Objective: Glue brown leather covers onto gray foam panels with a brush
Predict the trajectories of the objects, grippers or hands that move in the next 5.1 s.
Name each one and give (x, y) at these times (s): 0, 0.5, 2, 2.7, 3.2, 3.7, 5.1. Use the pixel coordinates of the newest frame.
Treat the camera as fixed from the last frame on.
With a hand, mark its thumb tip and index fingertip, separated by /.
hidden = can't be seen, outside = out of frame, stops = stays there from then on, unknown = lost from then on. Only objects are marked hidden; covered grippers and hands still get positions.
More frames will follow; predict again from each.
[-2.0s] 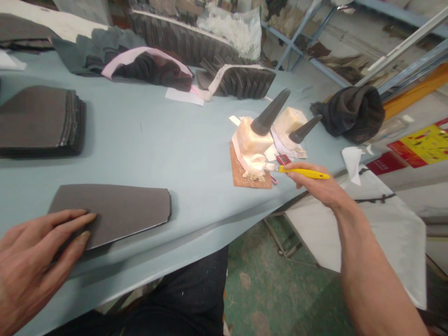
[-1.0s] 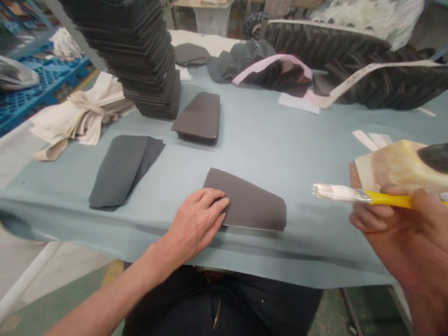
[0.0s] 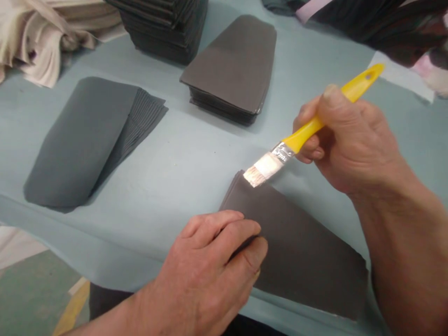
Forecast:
yellow-handled glue brush: (311, 128) (311, 131) (344, 145) (392, 175) (425, 198) outside (316, 129)
left hand: (254, 260)/(266, 248) (254, 259)/(266, 247) (249, 252)/(264, 242) (240, 249)/(264, 238) (239, 250)/(267, 238) (238, 248)/(269, 240) (252, 259)/(263, 244)
right hand: (317, 77)/(295, 125) (314, 96)/(296, 131) (358, 105)/(317, 143) (427, 140)/(355, 170) outside/(385, 189) outside/(415, 211) (327, 82)/(295, 132)

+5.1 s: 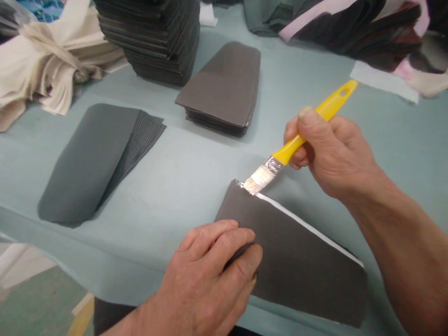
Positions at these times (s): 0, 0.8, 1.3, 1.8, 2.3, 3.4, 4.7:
yellow-handled glue brush: (298, 141) (362, 131) hidden hidden (247, 275) (242, 236) (286, 248)
left hand: (248, 267)/(260, 252) (250, 270)/(262, 251) (237, 258)/(253, 261) (233, 252)/(243, 237) (226, 241)/(246, 243) (232, 254)/(252, 248) (232, 244)/(245, 242)

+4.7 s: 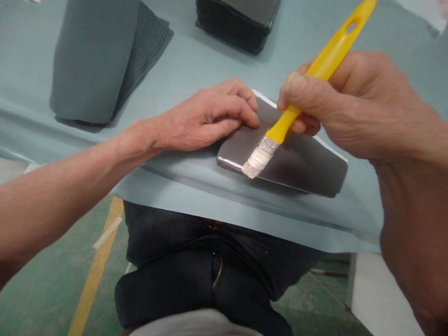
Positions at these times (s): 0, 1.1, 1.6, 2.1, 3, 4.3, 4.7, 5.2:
yellow-handled glue brush: (305, 93) (376, 117) (402, 127) (441, 140) (363, 111) (271, 78) (436, 134) (385, 195)
left hand: (248, 129)/(256, 135) (241, 123)/(257, 123) (239, 123)/(259, 124) (244, 120)/(268, 123) (240, 122)/(255, 130) (246, 129)/(253, 142) (235, 125)/(255, 134) (239, 123)/(254, 131)
right hand: (263, 91)/(297, 130) (329, 112)/(342, 141) (360, 121)/(366, 149) (402, 140)/(395, 163) (345, 104)/(327, 140) unknown

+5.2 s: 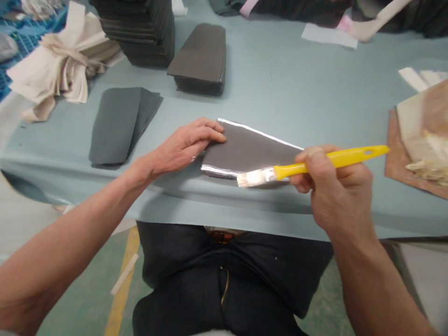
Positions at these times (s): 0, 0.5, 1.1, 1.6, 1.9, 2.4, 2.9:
yellow-handled glue brush: (311, 166) (324, 185) (298, 199) (266, 192) (231, 194) (245, 211) (313, 235)
left hand: (212, 142)/(226, 145) (212, 143)/(228, 145) (211, 144)/(227, 146) (209, 145)/(227, 145) (207, 147)/(227, 145) (211, 145)/(226, 145) (230, 157)/(223, 138)
right hand: (306, 143)/(291, 164) (332, 166)/(317, 180) (309, 186)/(302, 196) (275, 180)/(271, 190) (240, 181)/(238, 192) (258, 199)/(253, 211) (345, 225)/(313, 232)

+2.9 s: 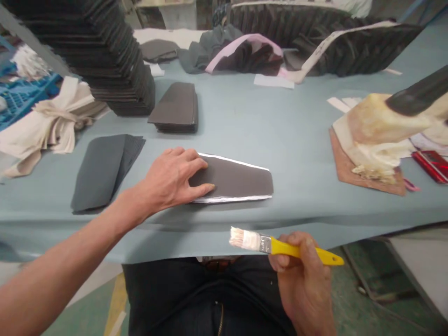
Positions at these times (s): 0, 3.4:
yellow-handled glue brush: (286, 249) (263, 164)
left hand: (210, 186)/(203, 169) outside
right hand: (304, 236)/(288, 246) (202, 174)/(224, 170)

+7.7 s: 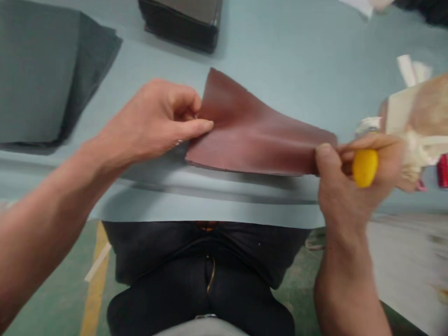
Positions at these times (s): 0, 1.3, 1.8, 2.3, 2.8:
yellow-handled glue brush: (365, 161) (354, 151) (353, 152) (352, 153) (384, 168)
brown leather cover: (255, 133) (257, 134) (257, 134) (265, 139) (265, 136)
left hand: (210, 129)/(199, 133) (209, 125)/(199, 123) (213, 125)/(200, 121) (231, 131)/(201, 125) (220, 132)/(199, 129)
right hand: (321, 150)/(354, 150) (309, 151)/(331, 152) (308, 152)/(331, 151) (299, 157)/(325, 153) (315, 154)/(341, 158)

